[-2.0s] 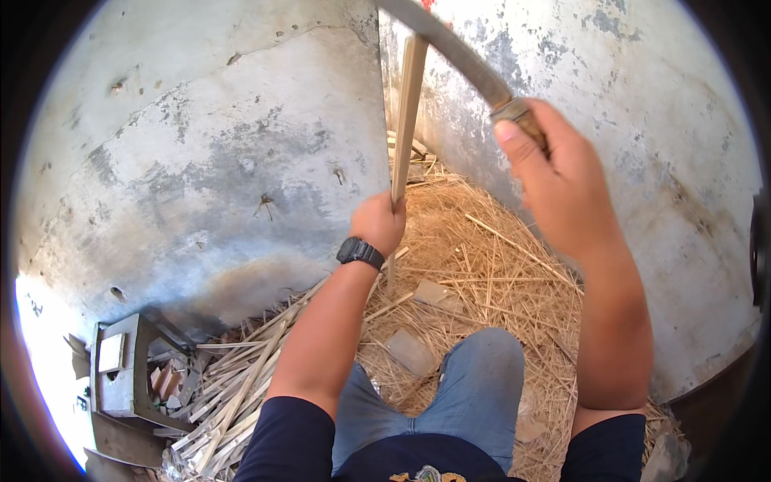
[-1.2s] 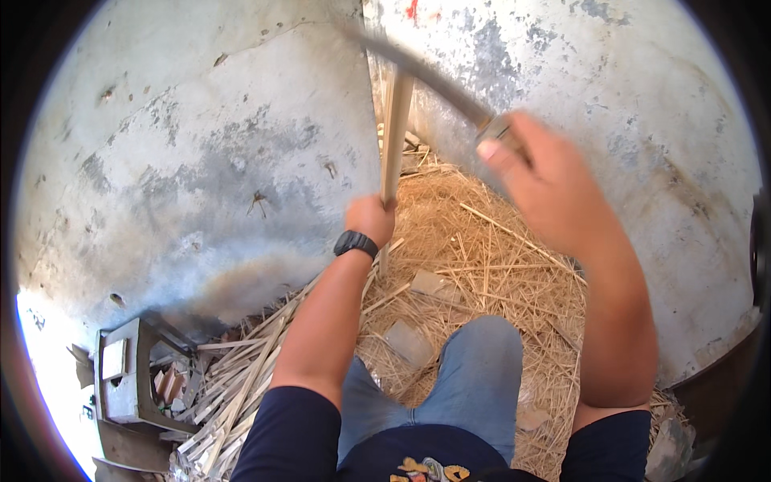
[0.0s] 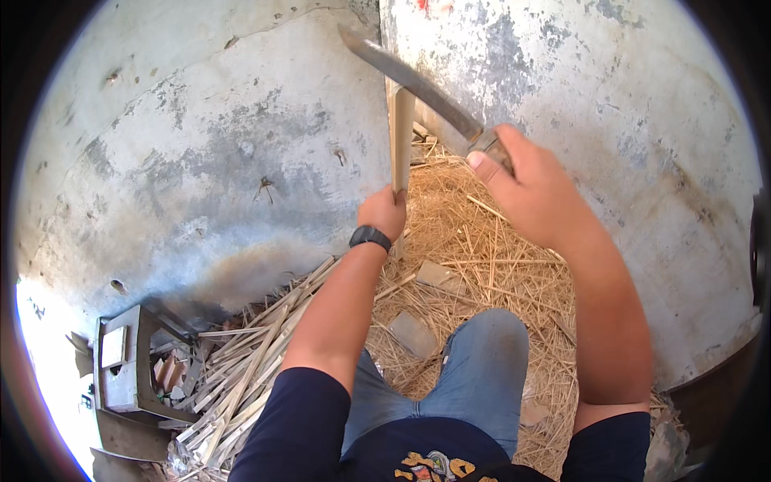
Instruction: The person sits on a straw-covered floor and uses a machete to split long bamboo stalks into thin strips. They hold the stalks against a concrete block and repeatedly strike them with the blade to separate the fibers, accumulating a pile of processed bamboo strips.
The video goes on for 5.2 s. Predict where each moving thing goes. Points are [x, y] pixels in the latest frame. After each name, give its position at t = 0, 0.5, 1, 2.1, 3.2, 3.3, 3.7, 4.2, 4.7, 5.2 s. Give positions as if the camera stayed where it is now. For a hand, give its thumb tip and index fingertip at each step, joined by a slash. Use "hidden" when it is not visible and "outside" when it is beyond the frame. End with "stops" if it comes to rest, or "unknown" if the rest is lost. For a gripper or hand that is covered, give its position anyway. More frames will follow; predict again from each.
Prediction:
machete with wooden handle: [443, 105] [580, 131] [600, 86] [593, 51] [664, 162] [618, 159] [610, 46] [595, 58] [544, 84] [575, 69]
long bamboo slat: [400, 178] [424, 137] [473, 146] [477, 133] [481, 135] [473, 152] [486, 129] [484, 142] [468, 161] [483, 157]
left hand: [405, 194]/[396, 196] [431, 152]/[415, 159] [474, 160]/[460, 169] [474, 151]/[461, 155] [482, 144]/[470, 149] [470, 167]/[459, 173] [482, 155]/[470, 161] [486, 160]/[472, 166] [469, 177]/[458, 182] [483, 175]/[476, 175]
right hand: [481, 159]/[501, 164] [557, 94]/[568, 110] [599, 93]/[605, 118] [618, 98]/[628, 114] [623, 86]/[626, 114] [600, 110]/[603, 132] [624, 92]/[631, 125] [614, 111]/[625, 130] [578, 132]/[592, 143] [608, 126]/[619, 146]

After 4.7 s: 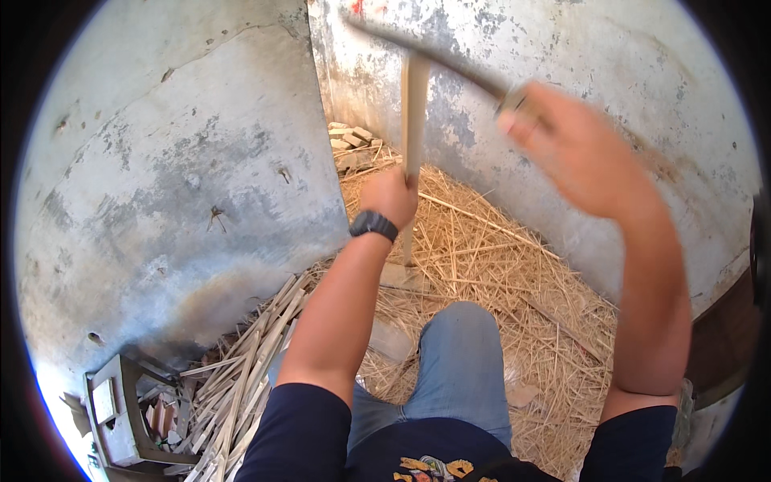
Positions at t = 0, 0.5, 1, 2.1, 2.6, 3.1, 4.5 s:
machete with wooden handle: [470, 76] [500, 55] [632, 146] [473, 69] [495, 67] [478, 66] [453, 84]
long bamboo slat: [411, 163] [424, 157] [426, 171] [417, 170] [433, 164] [418, 170] [417, 180]
left hand: [413, 178]/[403, 185] [426, 174]/[420, 175] [428, 191]/[420, 187] [416, 210]/[411, 205] [406, 230]/[387, 207] [424, 196]/[414, 186] [413, 32]/[413, 10]
right hand: [509, 118]/[528, 127] [540, 107]/[557, 125] [568, 95]/[572, 115] [515, 120]/[533, 132] [523, 104]/[543, 126] [509, 96]/[524, 117] [474, 106]/[495, 129]

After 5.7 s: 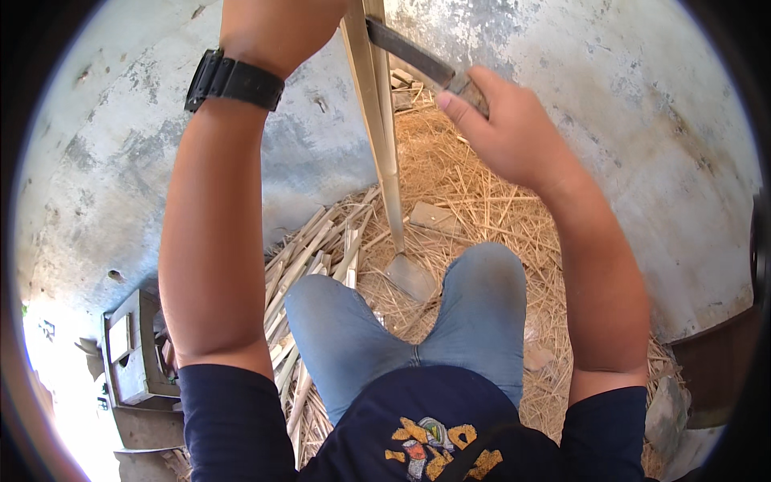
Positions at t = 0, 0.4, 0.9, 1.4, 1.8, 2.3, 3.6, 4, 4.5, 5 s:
machete with wooden handle: [424, 63] [428, 39] [431, 88] [426, 90] [418, 71] [408, 103] [397, 177] [366, 178] [364, 211] [358, 227]
long bamboo slat: [384, 157] [384, 142] [397, 148] [392, 142] [377, 147] [386, 150] [363, 151] [328, 138] [285, 158] [249, 205]
thin bamboo strip: hidden hidden hidden hidden hidden hidden hidden hidden [285, 141] [269, 165]
left hand: outside outside outside outside outside outside outside outside [161, 60]/[162, 54] [103, 154]/[105, 146]
right hand: [444, 97]/[473, 106] [452, 62]/[481, 91] [455, 128]/[478, 126] [456, 143]/[476, 132] [466, 126]/[463, 116] [454, 157]/[456, 142] [431, 215]/[431, 210] [416, 212]/[417, 204] [386, 233]/[387, 229] [385, 247]/[384, 245]

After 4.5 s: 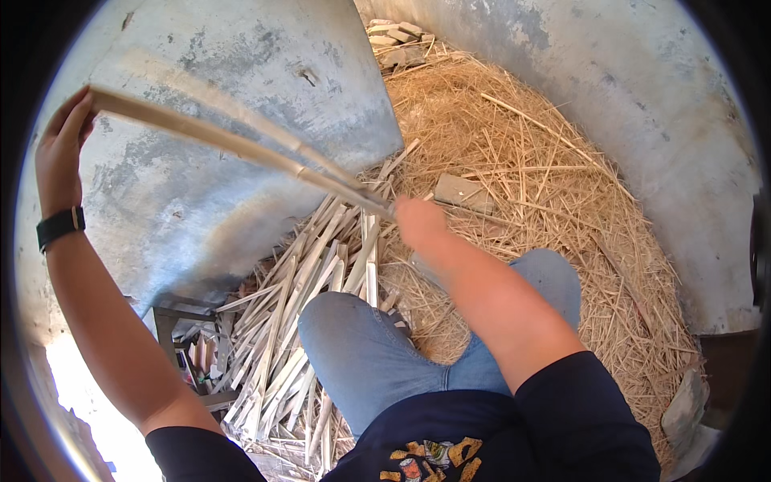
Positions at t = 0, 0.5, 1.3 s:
machete with wooden handle: [379, 201] [376, 215] [370, 237]
long bamboo slat: [267, 159] [244, 212] [249, 288]
thin bamboo strip: [271, 130] [261, 158] [248, 225]
left hand: [81, 103]/[86, 91] [68, 213]/[69, 201] [113, 328]/[111, 323]
right hand: [408, 227]/[410, 221] [409, 237]/[408, 233] [407, 248]/[406, 249]

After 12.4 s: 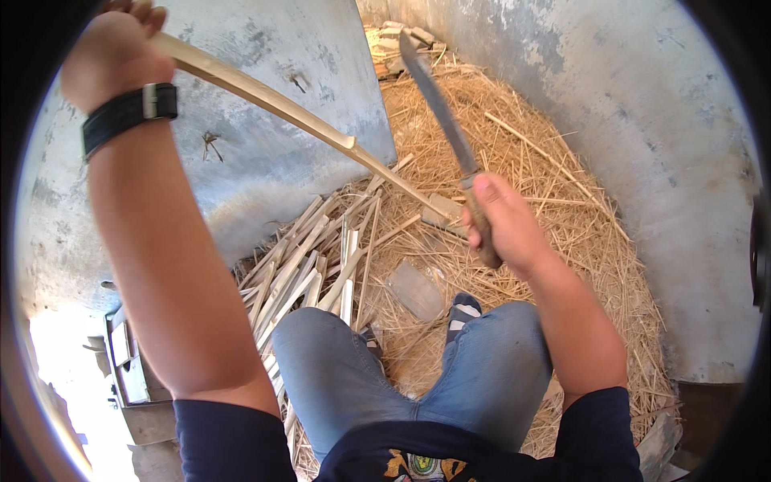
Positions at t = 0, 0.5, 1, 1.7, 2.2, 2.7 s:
machete with wooden handle: [454, 135] [450, 149] [416, 194] [387, 178] [390, 180] [425, 201]
long bamboo slat: [325, 133] [355, 137] [342, 142] [308, 140] [313, 146] [319, 150]
right hand: [481, 177]/[468, 191] [417, 238]/[421, 229] [406, 242]/[420, 235] [401, 229]/[413, 238] [397, 235]/[410, 245] [423, 234]/[430, 241]

